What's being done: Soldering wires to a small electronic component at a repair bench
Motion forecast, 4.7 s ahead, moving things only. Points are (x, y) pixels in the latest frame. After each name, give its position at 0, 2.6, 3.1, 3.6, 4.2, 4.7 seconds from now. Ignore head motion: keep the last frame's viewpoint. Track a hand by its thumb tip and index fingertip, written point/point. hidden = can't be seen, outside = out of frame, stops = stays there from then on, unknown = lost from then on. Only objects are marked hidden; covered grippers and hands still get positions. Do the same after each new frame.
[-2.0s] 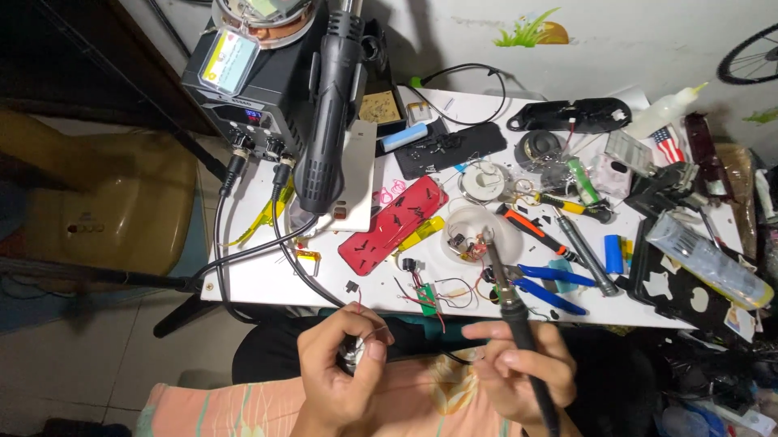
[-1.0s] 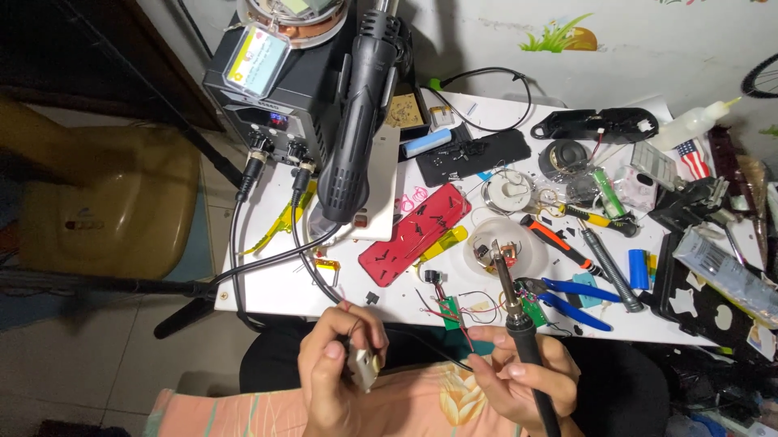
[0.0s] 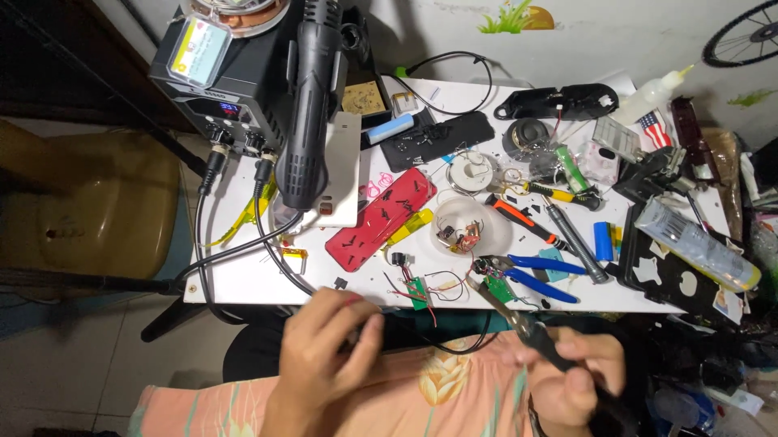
black soldering iron: (539, 339) hidden hidden outside (548, 306) (505, 290)
small motor with white plastic head: hidden hidden hidden hidden (395, 272) (392, 249)

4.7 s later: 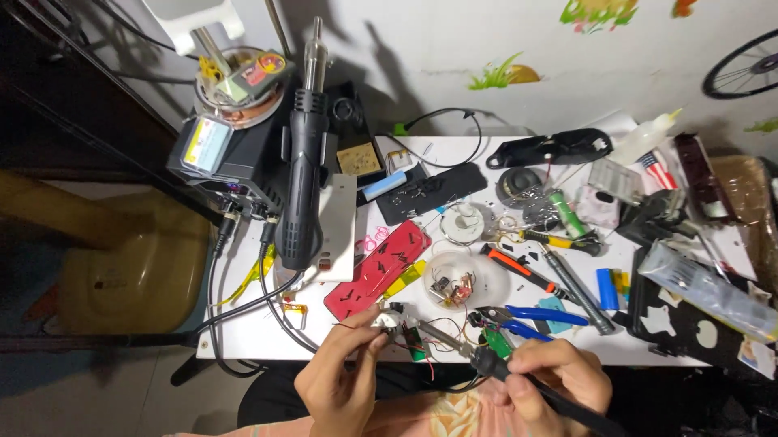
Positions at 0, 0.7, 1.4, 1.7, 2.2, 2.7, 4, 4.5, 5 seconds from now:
black soldering iron: (496, 367) (488, 367) (487, 366) (487, 368) (488, 334) (445, 301) (571, 301) (570, 310) (561, 323)
small motor with white plastic head: (388, 322) (395, 324) (396, 324) (396, 324) (398, 322) (403, 324) (486, 304) (491, 313) (482, 320)
left hand: (381, 334)/(378, 335) (393, 332)/(387, 330) (394, 335)/(390, 337) (390, 338)/(388, 339) (398, 337)/(393, 336) (399, 341)/(394, 335) (396, 299)/(410, 277) (377, 339)/(391, 321) (395, 364)/(394, 362)
right hand: (509, 376)/(510, 372) (507, 366)/(503, 363) (503, 370)/(498, 365) (503, 372)/(499, 367) (499, 376)/(492, 356) (406, 353)/(436, 324) (485, 335)/(561, 317) (484, 344)/(558, 329) (476, 353)/(549, 345)

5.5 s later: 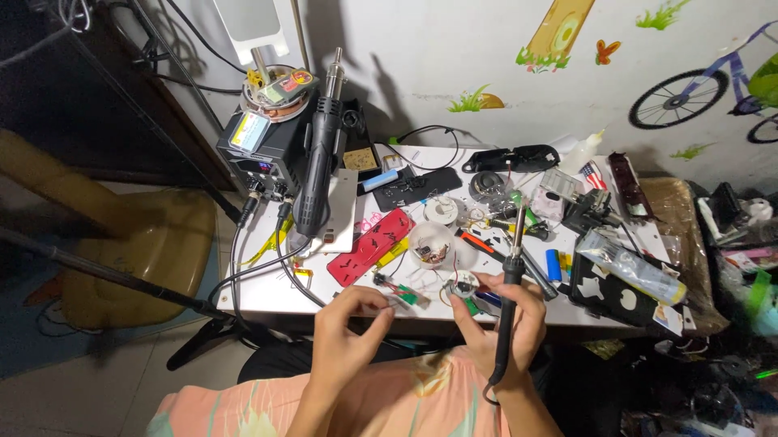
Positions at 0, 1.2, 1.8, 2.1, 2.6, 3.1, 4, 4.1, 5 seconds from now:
black soldering iron: (512, 274) (535, 268) (510, 220) (500, 210) (514, 203) (449, 277) (437, 310) (437, 311) (424, 297)
small motor with white plastic head: (459, 288) (488, 266) (481, 244) (481, 242) (468, 254) stops
green circuit board with red and black wires: (406, 294) (314, 298) (248, 320) (279, 318) hidden hidden hidden hidden hidden
left hand: (388, 309)/(386, 310) (275, 297)/(270, 298) (215, 310)/(208, 285) (261, 309)/(250, 287) (328, 290)/(333, 280) (349, 265)/(347, 259) (350, 248)/(351, 241) (352, 249)/(352, 242) (356, 253)/(353, 243)
right hand: (453, 298)/(499, 289) (477, 276)/(518, 272) (469, 257)/(501, 219) (470, 253)/(490, 202) (478, 238)/(501, 203) (455, 282)/(461, 275) (443, 317)/(443, 320) (441, 316)/(437, 326) (431, 298)/(436, 297)

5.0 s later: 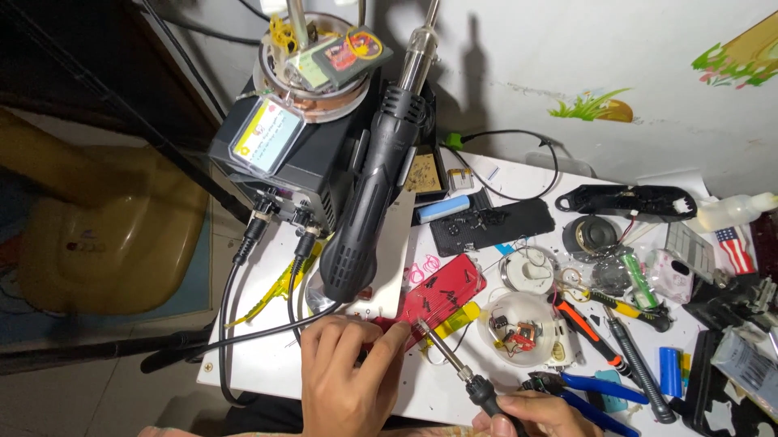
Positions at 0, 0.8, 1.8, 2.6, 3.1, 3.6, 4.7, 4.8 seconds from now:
black soldering iron: (486, 398) (500, 389) (501, 396) (489, 395) (486, 397) (484, 396) (489, 411) (488, 409)
left hand: (403, 333)/(402, 322) (389, 352)/(391, 338) (395, 374)/(372, 395) (394, 350)/(380, 379) (395, 348)/(380, 376) (395, 345)/(380, 376) (393, 359)/(363, 394) (394, 359)/(364, 394)
right hand: (500, 409)/(501, 398) (514, 407)/(513, 391) (511, 410)/(512, 392) (495, 408)/(501, 397) (492, 411)/(498, 397) (490, 411)/(495, 395) (499, 422)/(500, 406) (498, 424)/(499, 408)

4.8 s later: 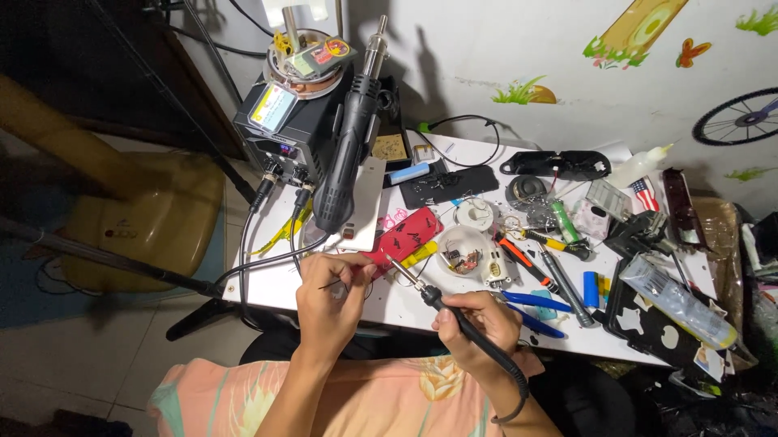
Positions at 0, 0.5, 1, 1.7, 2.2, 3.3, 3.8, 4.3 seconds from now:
black soldering iron: (438, 301) (442, 303) (575, 272) (542, 244) (568, 254) (512, 292) (514, 305) (530, 323)
small motor with white plastic head: (495, 267) (495, 267) (495, 267) (503, 262) (526, 258) (459, 321) (456, 319) (459, 325)
green circuit board with red and black wires: hidden hidden hidden hidden hidden (421, 366) (430, 368) (447, 376)
left hand: (368, 267)/(345, 287) (367, 268)/(345, 288) (387, 299)/(358, 319) (381, 288)/(349, 312) (368, 308)/(331, 333) (420, 336)/(395, 331) (427, 335)/(427, 343) (427, 331)/(427, 348)
right hand: (444, 309)/(447, 301) (447, 311)/(451, 301) (570, 294)/(568, 279) (502, 269)/(522, 250) (520, 268)/(550, 248) (486, 323)/(507, 323) (477, 328)/(508, 338) (479, 334)/(509, 347)

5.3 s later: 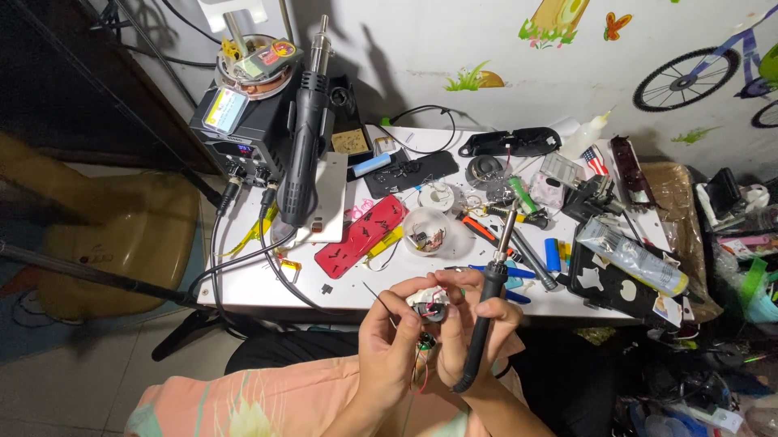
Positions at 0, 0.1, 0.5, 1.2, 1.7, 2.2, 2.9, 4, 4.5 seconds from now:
black soldering iron: (494, 282) (493, 281) (495, 291) (489, 293) (598, 310) (581, 372) (498, 344) stops
small motor with white plastic head: (429, 303) (429, 304) (431, 310) (426, 314) (422, 309) (415, 296) stops
green circuit board with red and black wires: (425, 342) (425, 341) (423, 345) (403, 335) (389, 329) (386, 315) (381, 314) (387, 323) (387, 324)
right hand: (452, 308)/(480, 310) (452, 310)/(480, 310) (443, 334)/(484, 322) (439, 335)/(475, 321) (606, 342)/(626, 326) (629, 386)/(620, 383) (533, 352)/(515, 348) (525, 351)/(508, 346) (525, 351)/(508, 345)

